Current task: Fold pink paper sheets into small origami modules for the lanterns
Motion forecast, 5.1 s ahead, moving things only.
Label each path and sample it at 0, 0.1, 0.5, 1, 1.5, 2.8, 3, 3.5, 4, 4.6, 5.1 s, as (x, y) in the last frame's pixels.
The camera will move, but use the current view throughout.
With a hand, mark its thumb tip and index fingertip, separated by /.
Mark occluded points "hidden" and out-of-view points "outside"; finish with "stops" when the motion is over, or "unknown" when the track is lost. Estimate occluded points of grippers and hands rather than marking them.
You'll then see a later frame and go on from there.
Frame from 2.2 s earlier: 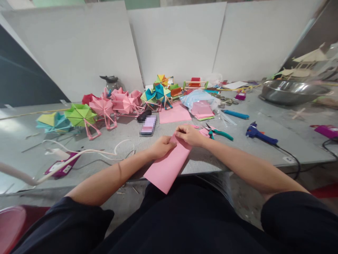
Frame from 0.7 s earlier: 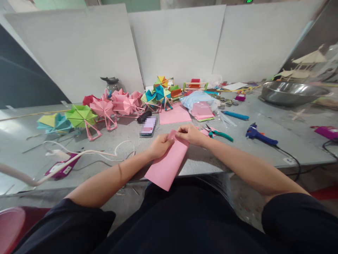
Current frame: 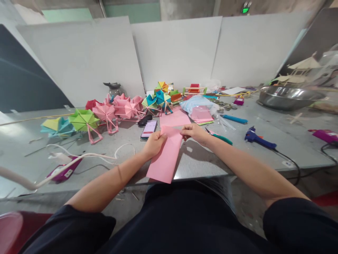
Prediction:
folded pink paper sheet: (166, 153) (166, 152) (167, 153) (167, 153) (167, 152) (173, 147) (173, 146) (173, 146) (173, 145) (172, 144) (173, 138)
left hand: (169, 134)/(165, 141) (169, 134)/(165, 140) (170, 134)/(168, 138) (170, 134)/(168, 138) (169, 133)/(165, 140) (173, 137)/(171, 139) (173, 136)/(171, 140) (172, 136)/(170, 141) (171, 135)/(169, 140) (169, 133)/(168, 139) (170, 136)/(170, 137)
right hand: (179, 134)/(183, 136) (178, 134)/(183, 136) (178, 133)/(182, 134) (178, 133)/(182, 134) (177, 133)/(182, 134) (181, 126)/(186, 133) (180, 124)/(187, 133) (181, 124)/(187, 132) (179, 124)/(188, 133) (178, 128)/(186, 136) (180, 126)/(186, 133)

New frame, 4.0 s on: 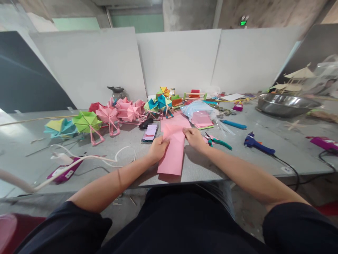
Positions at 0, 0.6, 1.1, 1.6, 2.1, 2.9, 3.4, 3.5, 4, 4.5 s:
folded pink paper sheet: (173, 149) (173, 147) (173, 141) (172, 140) (171, 138) (168, 134) (162, 130) (161, 129) (161, 130) (177, 130)
left hand: (172, 138)/(170, 143) (170, 137)/(169, 142) (170, 139)/(171, 140) (168, 138)/(169, 140) (167, 137)/(169, 138) (164, 135)/(166, 136) (158, 132)/(160, 134) (157, 131)/(159, 133) (158, 130)/(159, 132) (169, 133)/(168, 137)
right hand: (180, 128)/(188, 137) (178, 132)/(186, 139) (181, 130)/(186, 137) (178, 131)/(185, 139) (178, 133)/(184, 140) (175, 136)/(180, 144) (173, 140)/(178, 146) (173, 140)/(178, 147) (172, 138)/(178, 146) (180, 129)/(185, 134)

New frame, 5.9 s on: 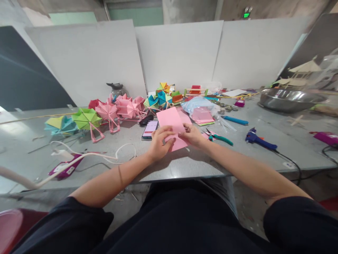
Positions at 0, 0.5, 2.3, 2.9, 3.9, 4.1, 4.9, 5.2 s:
folded pink paper sheet: (173, 128) (171, 131) (155, 126) (157, 128) (168, 135) (170, 133) (170, 140) (169, 143)
left hand: (172, 139)/(174, 134) (171, 133)/(168, 133) (150, 125)/(150, 126) (153, 126)/(152, 128) (168, 132)/(170, 131) (166, 132)/(168, 127) (169, 131)/(167, 134) (169, 131)/(168, 133)
right hand: (176, 134)/(176, 127) (175, 133)/(176, 129) (211, 175)/(214, 168) (208, 170)/(217, 163) (170, 129)/(169, 134) (176, 124)/(180, 121) (174, 125)/(178, 132) (174, 125)/(181, 134)

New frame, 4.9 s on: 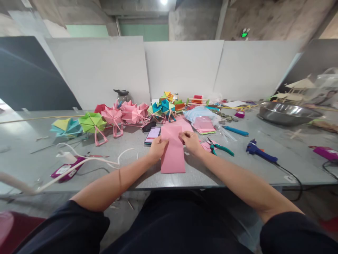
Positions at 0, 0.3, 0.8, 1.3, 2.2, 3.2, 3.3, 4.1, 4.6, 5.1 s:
folded pink paper sheet: (173, 147) (172, 150) (172, 149) (171, 145) (175, 146) (175, 140) (175, 143) (170, 147) (173, 144) (172, 143)
right hand: (177, 133)/(180, 140) (177, 133)/(184, 141) (177, 132)/(181, 140) (176, 137)/(179, 139) (181, 136)/(177, 135) (181, 139)/(179, 137) (180, 140)/(178, 138) (176, 139)/(178, 142) (179, 134)/(180, 139) (176, 139)/(177, 141)

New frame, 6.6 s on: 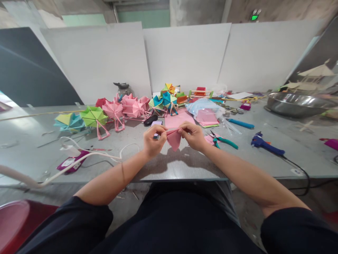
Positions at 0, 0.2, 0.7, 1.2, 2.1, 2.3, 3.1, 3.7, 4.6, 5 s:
folded pink paper sheet: (174, 138) (175, 137) (171, 142) (172, 143) (175, 144) (177, 142) (175, 143) (175, 140) (168, 134) (174, 131)
left hand: (165, 132)/(166, 135) (168, 132)/(168, 133) (172, 132)/(170, 135) (172, 133)/(168, 136) (170, 137)/(172, 136) (170, 137)/(172, 133) (171, 134)/(172, 136) (172, 134)/(173, 135) (161, 122)/(161, 125) (167, 127)/(165, 126)

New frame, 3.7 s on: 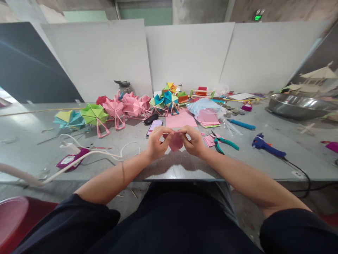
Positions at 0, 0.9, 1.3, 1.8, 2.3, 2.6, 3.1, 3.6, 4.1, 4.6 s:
folded pink paper sheet: (176, 140) (169, 134) (175, 130) (174, 137) (174, 141) (178, 136) (183, 129) (177, 132) (172, 125) (179, 135)
left hand: (173, 133)/(174, 135) (162, 121)/(162, 124) (168, 127)/(166, 125) (172, 133)/(173, 134) (174, 137)/(176, 139) (173, 137)/(176, 136) (174, 134)/(174, 127) (170, 130)/(170, 127) (173, 131)/(172, 133) (181, 142)/(174, 147)
right hand: (179, 134)/(177, 137) (182, 128)/(181, 129) (178, 128)/(180, 133) (177, 133)/(175, 133) (175, 137)/(174, 139) (181, 130)/(180, 133) (192, 116)/(193, 121) (179, 127)/(184, 129) (175, 131)/(179, 133) (174, 133)/(179, 138)

